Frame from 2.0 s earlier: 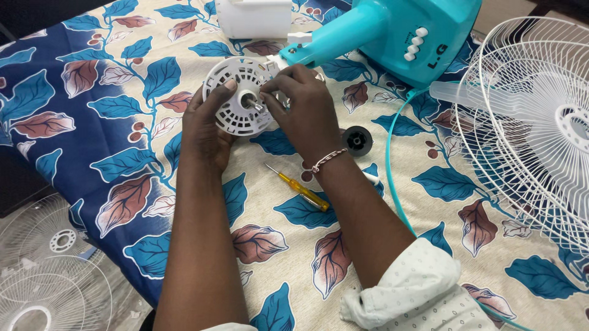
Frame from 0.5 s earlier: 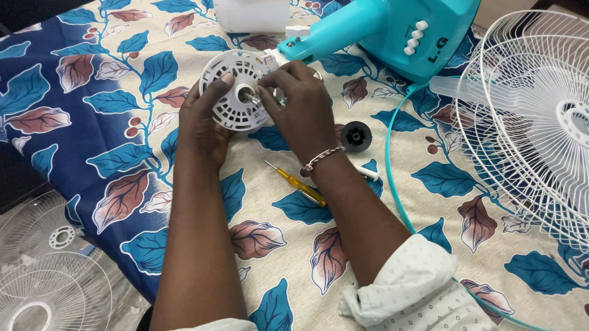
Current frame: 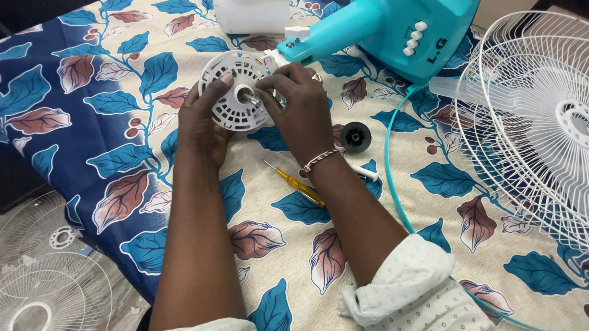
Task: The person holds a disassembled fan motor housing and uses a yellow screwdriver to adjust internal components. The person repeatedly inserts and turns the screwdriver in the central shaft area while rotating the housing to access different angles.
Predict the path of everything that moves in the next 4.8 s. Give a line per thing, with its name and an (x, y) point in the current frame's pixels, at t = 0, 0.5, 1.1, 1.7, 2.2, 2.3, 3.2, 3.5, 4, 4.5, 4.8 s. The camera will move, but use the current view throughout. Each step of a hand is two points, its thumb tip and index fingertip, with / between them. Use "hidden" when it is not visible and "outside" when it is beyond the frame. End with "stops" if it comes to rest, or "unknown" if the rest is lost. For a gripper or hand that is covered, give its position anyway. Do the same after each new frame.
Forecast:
yellow screwdriver: (297, 186) (297, 186) (297, 186) (286, 179) (293, 113) (286, 115) (279, 109) (280, 105) stops
right hand: (258, 96)/(261, 87) (259, 97)/(265, 88) (269, 100)/(264, 80) (288, 191)/(305, 175) (299, 135)/(306, 122) (289, 128)/(294, 112) (279, 119)/(285, 105) (280, 114)/(288, 104) (279, 112)/(286, 104) (275, 117)/(283, 96) (279, 110)/(282, 96)

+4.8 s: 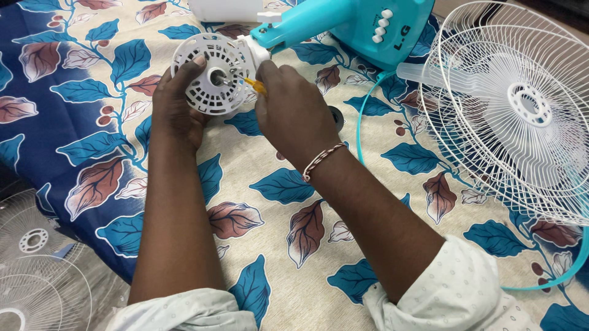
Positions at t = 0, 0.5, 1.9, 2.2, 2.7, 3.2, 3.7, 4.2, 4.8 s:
right hand: (261, 95)/(264, 81) (261, 92)/(264, 80) (255, 90)/(263, 85) (254, 89)/(264, 87) (256, 94)/(263, 76) (254, 90)/(263, 77) (255, 86)/(265, 74) stops

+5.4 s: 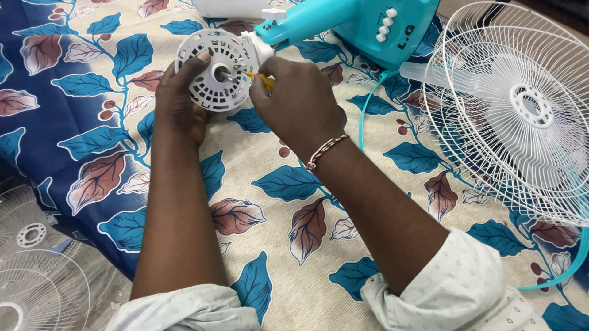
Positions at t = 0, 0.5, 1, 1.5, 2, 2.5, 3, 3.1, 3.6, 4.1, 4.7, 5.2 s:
yellow screwdriver: (265, 81) (265, 80) (265, 81) (264, 81) (264, 81) (263, 78) (259, 74) (254, 72) (262, 77) (256, 74) (248, 70) (245, 69)
right hand: (256, 78)/(264, 74) (254, 82)/(270, 64) (256, 83)/(270, 70) (254, 82)/(268, 73) (254, 82)/(269, 72) (255, 79)/(270, 75) (252, 72)/(271, 71) (250, 69)/(271, 74) (254, 75)/(277, 63) (251, 81)/(269, 52) (252, 67)/(271, 68) (251, 59)/(265, 65)

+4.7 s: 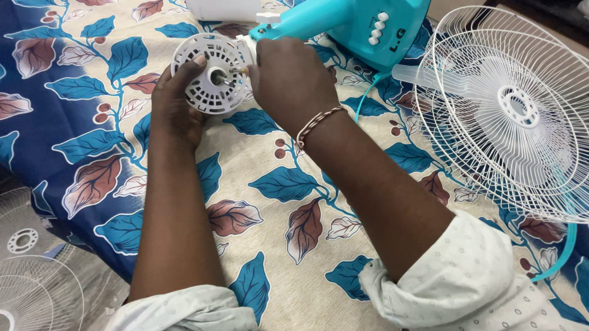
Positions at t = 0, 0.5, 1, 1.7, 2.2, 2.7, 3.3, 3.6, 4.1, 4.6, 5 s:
yellow screwdriver: (246, 71) (242, 70) (242, 69) (257, 73) (249, 76) (256, 79) (250, 78) (241, 72) stops
right hand: (249, 69)/(268, 69) (248, 60)/(262, 67) (247, 77)/(269, 79) (248, 67)/(271, 56) (254, 68)/(275, 65) (247, 79)/(268, 67) (255, 78)/(261, 67) (241, 72)/(263, 79) (247, 76)/(260, 76) (262, 76)/(259, 69) (249, 75)/(266, 87)

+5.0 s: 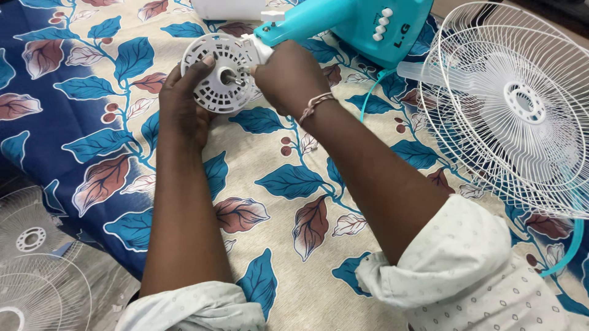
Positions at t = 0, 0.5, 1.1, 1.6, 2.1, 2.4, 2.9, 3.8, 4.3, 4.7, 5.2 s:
yellow screwdriver: (252, 70) (254, 71) (260, 82) (296, 119) (293, 126) stops
left hand: (206, 61)/(209, 53) (207, 61)/(209, 54) (204, 62)/(205, 52) (215, 63)/(211, 54) (219, 70)/(210, 61) (220, 67)/(207, 62) (212, 63)/(195, 58) (203, 60)/(196, 57) (204, 62)/(194, 60) stops
right hand: (255, 74)/(272, 85) (254, 67)/(264, 70) (262, 73)/(256, 84) (292, 127)/(285, 113) (314, 116)/(311, 113) (317, 148)/(306, 139) (307, 115)/(304, 108) (299, 102)/(294, 94) (241, 71)/(240, 62) (227, 68)/(231, 60) (230, 65)/(235, 59)

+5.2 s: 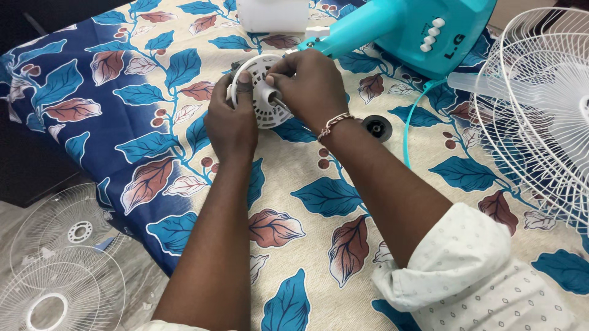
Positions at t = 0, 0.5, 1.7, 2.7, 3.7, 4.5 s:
yellow screwdriver: (333, 141) (333, 141) (333, 141) (300, 96) (291, 88) (298, 89)
left hand: (247, 73)/(235, 76) (245, 73)/(238, 77) (263, 73)/(236, 79) stops
right hand: (270, 78)/(275, 72) (268, 74)/(278, 73) (314, 103)/(317, 97) (318, 106)/(318, 94) (303, 85)/(309, 89) (291, 92)/(303, 81)

